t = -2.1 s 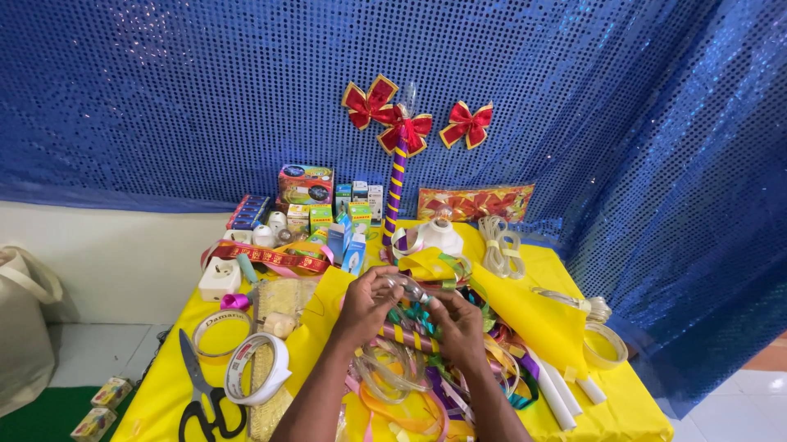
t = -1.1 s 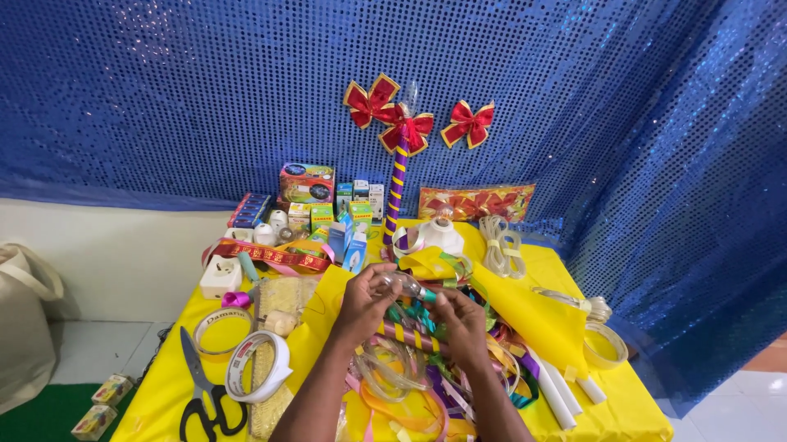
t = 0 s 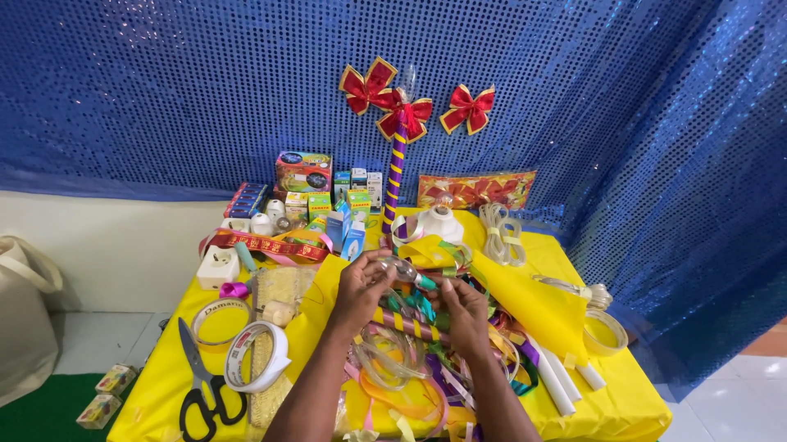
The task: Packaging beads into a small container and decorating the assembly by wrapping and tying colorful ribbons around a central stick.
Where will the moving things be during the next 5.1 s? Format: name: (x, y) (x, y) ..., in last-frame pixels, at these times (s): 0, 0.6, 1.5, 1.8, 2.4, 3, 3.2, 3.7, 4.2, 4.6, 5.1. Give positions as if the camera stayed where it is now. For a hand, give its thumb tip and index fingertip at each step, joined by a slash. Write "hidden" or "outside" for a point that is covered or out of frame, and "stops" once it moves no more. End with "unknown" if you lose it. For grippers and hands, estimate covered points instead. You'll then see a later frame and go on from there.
clear candle bulb with green socket: (405, 271) (374, 251) (351, 242) (350, 244) (355, 248) (357, 249) (356, 249) (354, 250) (355, 251) (353, 250) (334, 248)
yellow fabric sheet: (526, 298) (526, 298) (518, 294) (518, 293) (516, 288) (511, 289) (515, 289) (513, 291) (507, 289) (513, 291) (521, 288)
tangle of colorful ribbons: (445, 346) (445, 346) (427, 317) (430, 318) (423, 312) (421, 313) (425, 314) (425, 314) (425, 314) (432, 315) (432, 313)
left hand: (397, 271)/(393, 253) (364, 251)/(352, 242) (341, 246)/(328, 240) (339, 246)/(328, 240) (344, 248)/(335, 242) (345, 247)/(337, 243) (345, 247)/(338, 243) (344, 247)/(335, 243) (344, 247)/(336, 244) (339, 246)/(332, 243) (313, 247)/(306, 246)
right hand: (448, 282)/(433, 281) (444, 287)/(434, 284) (417, 261)/(401, 254) (418, 253)/(410, 248) (405, 256)/(410, 250) (408, 259)/(410, 257) (411, 258)/(413, 258) (410, 257)/(412, 251) (410, 253)/(416, 252) (419, 224)/(422, 220) (423, 211)/(428, 205)

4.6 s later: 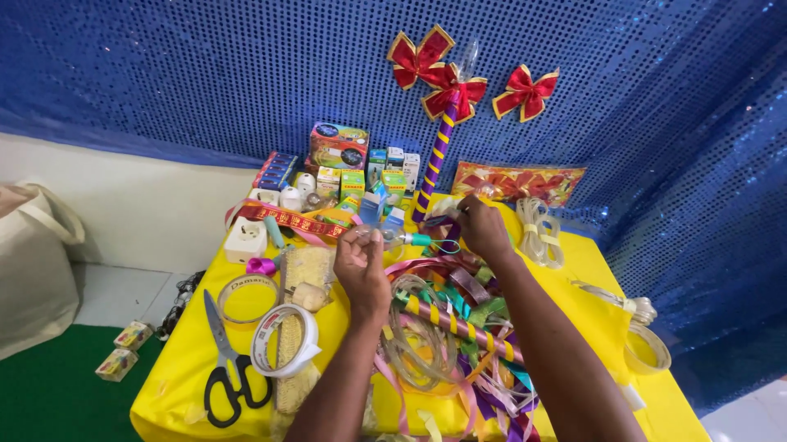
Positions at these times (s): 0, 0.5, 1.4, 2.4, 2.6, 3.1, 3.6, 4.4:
clear candle bulb with green socket: (391, 238) (370, 234) (398, 252) (413, 249) (414, 250) (477, 165) (462, 130) (500, 143)
tangle of colorful ribbons: (464, 313) (466, 313) (484, 322) (482, 346) (482, 346) (482, 346) (477, 349) (491, 355)
left hand: (377, 233)/(368, 228) (349, 231)/(340, 228) (378, 230)/(386, 233) (395, 239)/(399, 229) (415, 245)/(411, 228) (439, 265)/(436, 253) (488, 340)/(482, 322) (471, 279)/(471, 270)
right hand: (456, 215)/(459, 211) (464, 202)/(470, 195) (469, 250)/(467, 235) (441, 277)/(435, 263) (443, 273)/(437, 264) (483, 192)/(471, 201) (462, 157)/(449, 163) (504, 171)/(490, 175)

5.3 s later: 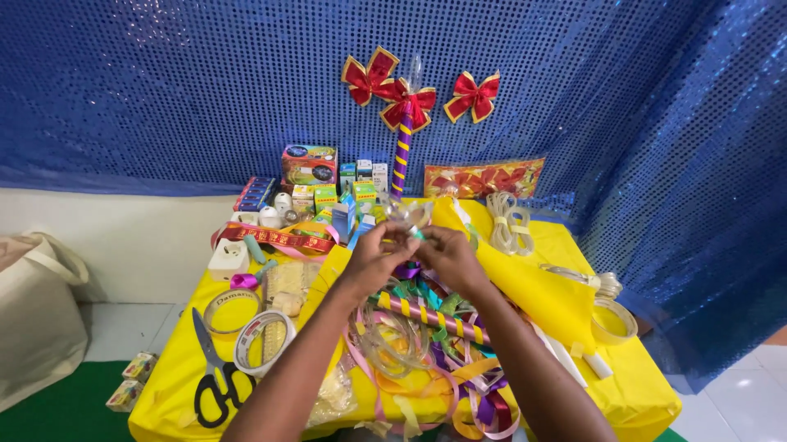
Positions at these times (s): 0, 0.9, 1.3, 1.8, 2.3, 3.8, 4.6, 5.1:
clear candle bulb with green socket: (403, 221) (316, 212) (337, 235) (351, 217) (302, 205) (304, 244) stops
pink stick with yellow spiral stripes: (434, 319) (434, 314) (425, 280) (432, 280) (410, 241) (406, 264) (397, 265) (400, 257)
left hand: (418, 241)/(409, 228) (331, 218)/(330, 218) (374, 228)/(358, 238) (389, 234)/(366, 231) (343, 199)/(328, 203) (342, 235)/(337, 232) (347, 237)/(343, 230) (349, 237)/(343, 236)
right hand: (415, 245)/(412, 242) (405, 314)/(394, 300) (410, 273)/(405, 256) (413, 269)/(409, 248) (457, 282)/(452, 264) (486, 304)/(481, 290) (443, 305)/(452, 277) (458, 288)/(459, 269)

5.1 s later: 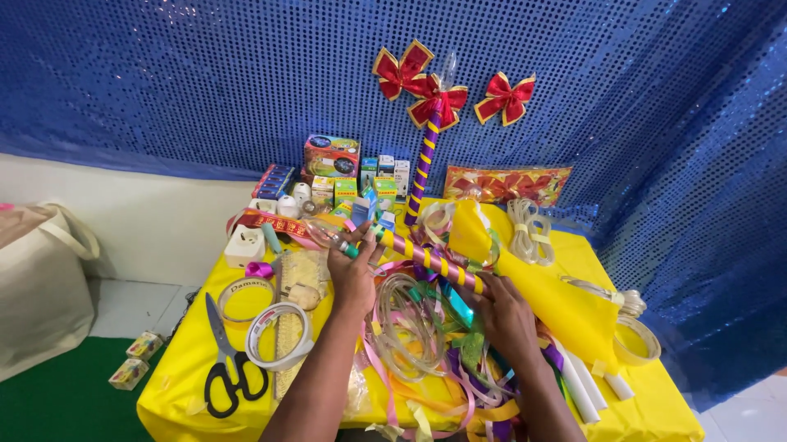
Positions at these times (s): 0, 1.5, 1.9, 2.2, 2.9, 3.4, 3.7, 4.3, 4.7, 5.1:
clear candle bulb with green socket: (330, 237) (300, 237) (314, 240) (325, 238) (302, 230) (314, 229) (323, 228) (337, 227) (345, 229) (348, 232)
pink stick with yellow spiral stripes: (429, 259) (407, 261) (413, 264) (417, 267) (439, 269) stops
left hand: (371, 234)/(364, 232) (341, 228)/(327, 227) (357, 230)/(341, 235) (362, 232)/(349, 239) (314, 232)/(322, 231) (324, 230)/(332, 235) (332, 229)/(341, 229) (354, 232)/(360, 234) (363, 235)/(376, 230) (370, 238)/(378, 224)

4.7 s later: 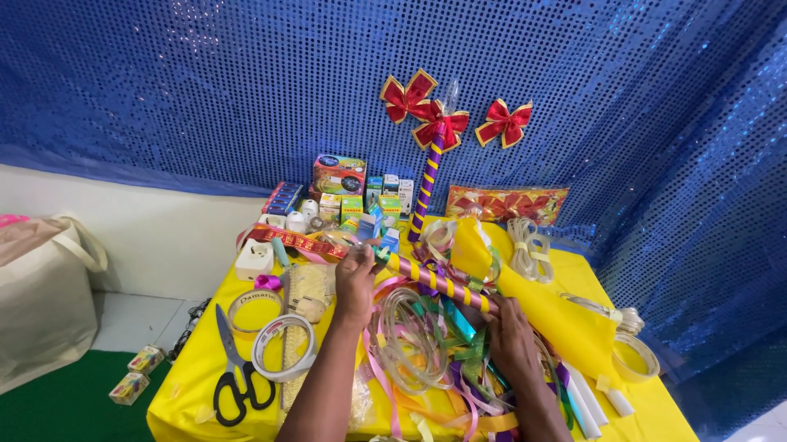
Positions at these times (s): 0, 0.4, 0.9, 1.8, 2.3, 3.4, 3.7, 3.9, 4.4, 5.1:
clear candle bulb with green socket: (352, 243) (355, 246) (350, 246) (357, 242) (355, 243) (357, 250) (355, 249) (350, 248) (341, 246) (337, 253)
left hand: (370, 249)/(381, 245) (375, 252)/(383, 239) (357, 243)/(356, 229) (373, 251)/(352, 227) (373, 249)/(356, 226) (371, 247)/(358, 226) (371, 250)/(358, 226) (368, 249)/(351, 228) (355, 246)/(353, 230) (354, 254)/(363, 250)
right hand: (490, 314)/(488, 301) (487, 315)/(487, 302) (486, 315)/(487, 303) (485, 316)/(487, 302) (482, 318)/(487, 300) (494, 319)/(493, 300) (493, 315)/(495, 298) (488, 317)/(501, 293) (474, 322)/(490, 301) (478, 321)/(487, 300)

